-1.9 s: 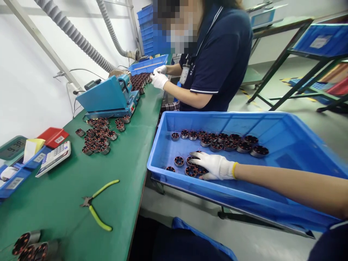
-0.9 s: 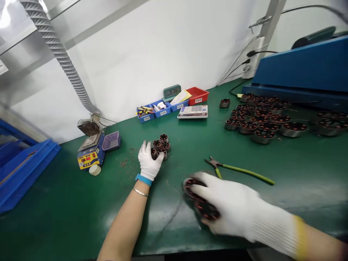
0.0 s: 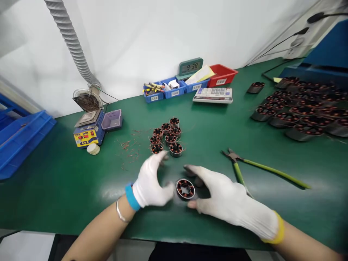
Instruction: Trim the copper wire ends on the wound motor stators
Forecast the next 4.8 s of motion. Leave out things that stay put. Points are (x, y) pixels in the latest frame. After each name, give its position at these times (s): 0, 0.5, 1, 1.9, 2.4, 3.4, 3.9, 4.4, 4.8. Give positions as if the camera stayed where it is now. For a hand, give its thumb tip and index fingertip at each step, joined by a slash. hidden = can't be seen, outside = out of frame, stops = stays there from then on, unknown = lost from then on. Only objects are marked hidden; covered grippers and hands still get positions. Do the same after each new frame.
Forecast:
copper-wound motor stator: (185, 190) (183, 195) (183, 195) (179, 193) (178, 192) (181, 199) (183, 200) (177, 197) (175, 196)
left hand: (171, 181)/(168, 151) (189, 202)/(176, 161) (191, 219)/(178, 163) (187, 199)/(170, 192) (179, 196)/(172, 178) (181, 203)/(183, 197) (181, 205)/(184, 198) (173, 200)/(181, 199) (175, 196)/(180, 192)
right hand: (192, 194)/(185, 167) (193, 203)/(177, 188) (207, 188)/(202, 184) (188, 186)/(191, 195) (188, 189)/(184, 189) unknown

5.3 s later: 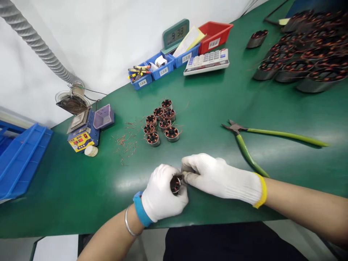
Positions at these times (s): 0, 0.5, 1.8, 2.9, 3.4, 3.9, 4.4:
copper-wound motor stator: (176, 184) (178, 184) (175, 184) (183, 183) (175, 174) (172, 190) (179, 177)
left hand: (180, 184)/(182, 179) (178, 182)/(182, 185) (181, 196)/(174, 184) (170, 177)/(194, 187) (177, 186)/(176, 174) (150, 169)/(160, 177) (184, 181)/(179, 179)
right hand: (187, 175)/(191, 177) (187, 178)/(189, 180) (189, 182)/(189, 183) (190, 188)/(202, 194) (192, 183)/(201, 189) (187, 186)/(199, 194) (182, 182)/(194, 186)

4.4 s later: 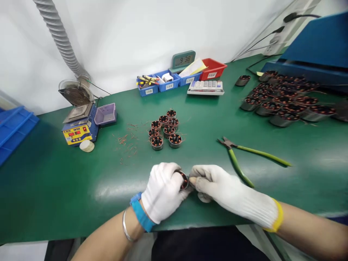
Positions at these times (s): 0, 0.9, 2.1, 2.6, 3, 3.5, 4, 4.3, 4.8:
copper-wound motor stator: (182, 180) (182, 181) (179, 184) (181, 185) (182, 185) (182, 187) (183, 189) (187, 186) (193, 196)
left hand: (187, 184)/(182, 182) (172, 182)/(173, 168) (183, 197)/(173, 152) (187, 201)/(182, 153) (188, 202)/(183, 155) (187, 201)/(186, 159) (190, 206)/(185, 160) (185, 177)/(191, 181) (191, 191)/(189, 189)

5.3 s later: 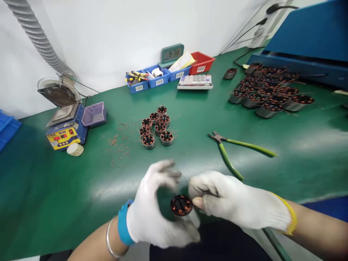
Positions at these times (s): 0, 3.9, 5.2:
copper-wound motor stator: (184, 209) (175, 194) (167, 178)
left hand: (191, 224)/(184, 198) (184, 199)/(179, 187) (176, 184)/(167, 171)
right hand: (191, 201)/(203, 204) (192, 179)/(183, 183) unknown

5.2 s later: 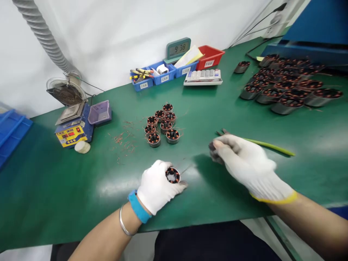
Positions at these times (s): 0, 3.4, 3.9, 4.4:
green-handled cutting pliers: (239, 142) (203, 172) (217, 173) (211, 191)
copper-wound motor stator: (172, 175) (170, 173) (160, 177) (168, 179)
left hand: (182, 182)/(173, 169) (175, 174)/(173, 161) (160, 177)/(162, 158) (170, 171)/(172, 164)

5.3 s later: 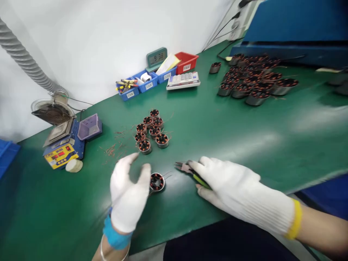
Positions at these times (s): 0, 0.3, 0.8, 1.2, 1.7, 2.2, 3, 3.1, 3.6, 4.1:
green-handled cutting pliers: (197, 175) (203, 172) (203, 172) (203, 172) (219, 161) (216, 159) stops
copper-wound motor stator: (157, 183) (154, 185) (266, 95) (277, 106) stops
copper-wound motor stator: (145, 146) (145, 146) (145, 146) (143, 148) (161, 175) (169, 179) (176, 182) (176, 182) (178, 185) (176, 181)
left hand: (143, 164)/(138, 155) (131, 156)/(126, 151) (151, 164)/(146, 156) (147, 154)/(138, 144) (163, 177)/(160, 178) (178, 187)/(159, 148) (184, 193)/(175, 177) (186, 191)/(175, 179) (186, 192)/(174, 183) (184, 186)/(169, 180)
right hand: (200, 182)/(188, 168) (153, 198)/(149, 181) (241, 109)/(247, 96) (194, 138)/(187, 129) (217, 171)/(204, 157) (181, 181)/(163, 170) (194, 182)/(194, 186) (193, 178)/(193, 182) (201, 172)/(203, 176) (197, 199)/(188, 192)

